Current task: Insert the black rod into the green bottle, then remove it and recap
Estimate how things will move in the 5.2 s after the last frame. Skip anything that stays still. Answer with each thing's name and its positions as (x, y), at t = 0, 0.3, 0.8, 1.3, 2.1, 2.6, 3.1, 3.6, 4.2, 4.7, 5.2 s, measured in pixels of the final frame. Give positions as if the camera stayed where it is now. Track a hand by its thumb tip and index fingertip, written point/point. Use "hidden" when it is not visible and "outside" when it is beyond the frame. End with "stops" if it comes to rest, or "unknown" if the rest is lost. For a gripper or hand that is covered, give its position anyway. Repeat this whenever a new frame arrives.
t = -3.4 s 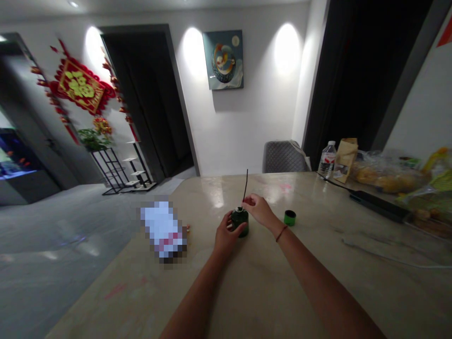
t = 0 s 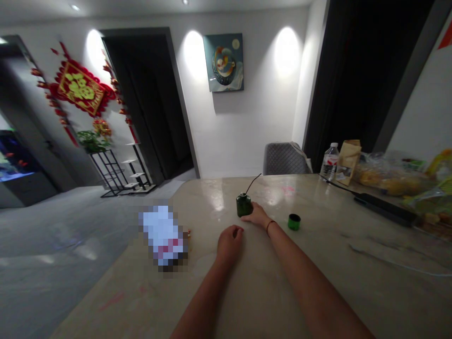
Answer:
thin black rod: (252, 183) (253, 184) (251, 186) (247, 186) (240, 185) (238, 182) (239, 181) stops
left hand: (240, 230)/(243, 232) (241, 230)/(244, 232) (241, 230)/(244, 232) (240, 231)/(244, 232) (238, 236)/(243, 233) (237, 237)/(243, 232) (237, 237)/(243, 232) (237, 237)/(243, 232) (238, 232)/(238, 222) (234, 239)/(242, 215) (247, 231)/(244, 224)

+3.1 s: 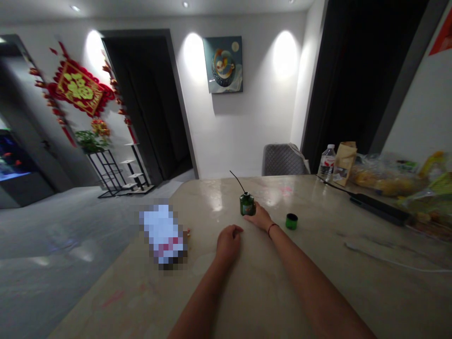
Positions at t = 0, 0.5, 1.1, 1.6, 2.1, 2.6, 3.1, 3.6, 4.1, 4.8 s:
green bottle cap: (291, 221) (291, 221) (291, 221) (291, 221) (291, 221) (291, 221) (291, 221) (291, 221) (291, 221) (248, 184)
thin black rod: (238, 181) (238, 179) (239, 179) (239, 179) (239, 179) (240, 180) (254, 165) (263, 213) (268, 224) (268, 224)
thin white stick: hidden hidden hidden hidden hidden hidden (251, 182) (274, 230) (283, 232) (283, 232)
left hand: (236, 236)/(242, 232) (235, 236)/(241, 232) (237, 231)/(237, 222) (233, 238)/(241, 214) (246, 230)/(243, 223) (247, 228)/(242, 223) (247, 228)/(245, 232) (246, 228)/(245, 238) stops

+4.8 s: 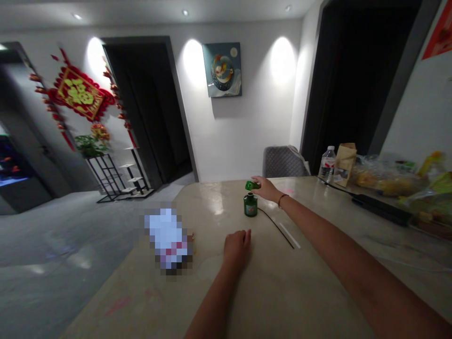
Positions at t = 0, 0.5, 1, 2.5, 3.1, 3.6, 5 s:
green glass bottle: (251, 205) (251, 205) (251, 205) (252, 231) (255, 223) hidden (243, 210)
green bottle cap: (252, 186) (251, 190) (251, 192) (252, 214) (255, 208) hidden (242, 196)
left hand: (249, 230)/(249, 243) (250, 230)/(249, 241) (250, 231)/(249, 240) (259, 244)/(250, 228) (253, 238)/(246, 225) (244, 235)/(240, 225) (243, 234)/(237, 226)
right hand: (252, 192)/(250, 180) (248, 194)/(249, 187) (247, 198)/(250, 194) (264, 211)/(262, 200) (254, 234)/(255, 213) unknown

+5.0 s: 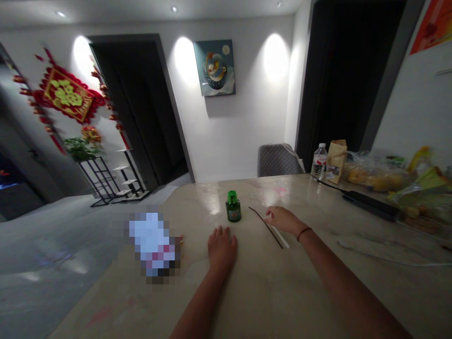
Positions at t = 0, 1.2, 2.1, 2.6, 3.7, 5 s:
green glass bottle: (234, 211) (234, 211) (233, 213) (248, 211) stops
green bottle cap: (232, 197) (232, 197) (232, 197) (248, 196) (252, 194) (252, 195)
left hand: (233, 237)/(228, 228) (233, 237)/(229, 230) (232, 236)/(230, 232) (233, 236)/(230, 231) (237, 225)/(242, 261) (236, 235)/(242, 236)
right hand: (265, 222)/(265, 219) (276, 219)/(271, 217) (230, 208)/(233, 199) (247, 205)/(248, 200) (283, 211)/(292, 235) (244, 199)/(250, 191)

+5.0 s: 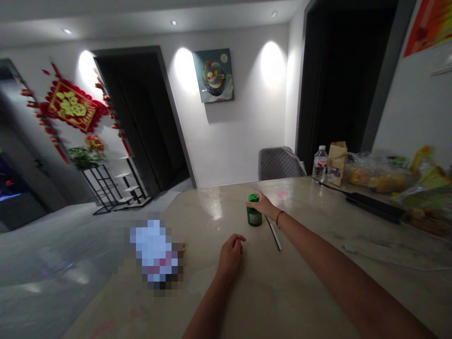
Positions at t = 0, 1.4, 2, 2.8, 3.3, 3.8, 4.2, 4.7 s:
green glass bottle: (254, 216) (243, 243) (239, 245) (249, 245) (251, 244) (250, 245) stops
green bottle cap: (254, 200) (244, 225) (241, 230) (255, 230) (259, 230) (257, 230) (253, 234) (256, 236)
left hand: (239, 241)/(245, 242) (256, 248)/(242, 226) (252, 249)/(239, 237) (256, 247)/(243, 228) (257, 248)/(243, 231) (255, 248)/(243, 231) (255, 250)/(243, 231) (250, 250)/(243, 234)
right hand: (247, 204)/(251, 195) (235, 231)/(247, 225) (231, 234)/(244, 229) (244, 231)/(254, 228) (247, 229)/(257, 230) (245, 230)/(256, 229) (243, 242)/(251, 231) (247, 247)/(253, 235)

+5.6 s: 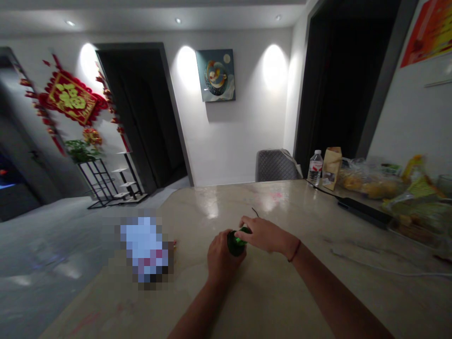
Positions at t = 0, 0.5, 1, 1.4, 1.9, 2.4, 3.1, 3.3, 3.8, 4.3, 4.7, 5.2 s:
green bottle cap: (243, 235) (245, 236) (245, 233) (245, 233) (242, 231) (240, 230) (246, 234) (245, 234) (244, 232) (253, 222) (269, 223) (275, 223)
right hand: (237, 235)/(241, 230) (241, 240)/(244, 233) (249, 240)/(243, 231) (251, 240)/(241, 231) (246, 238)/(237, 229) (241, 236)/(238, 223) (249, 242)/(245, 230) (244, 236)/(244, 228) (253, 237)/(243, 227) (260, 229)/(255, 218) (274, 228)/(268, 225) (277, 232)/(275, 224)

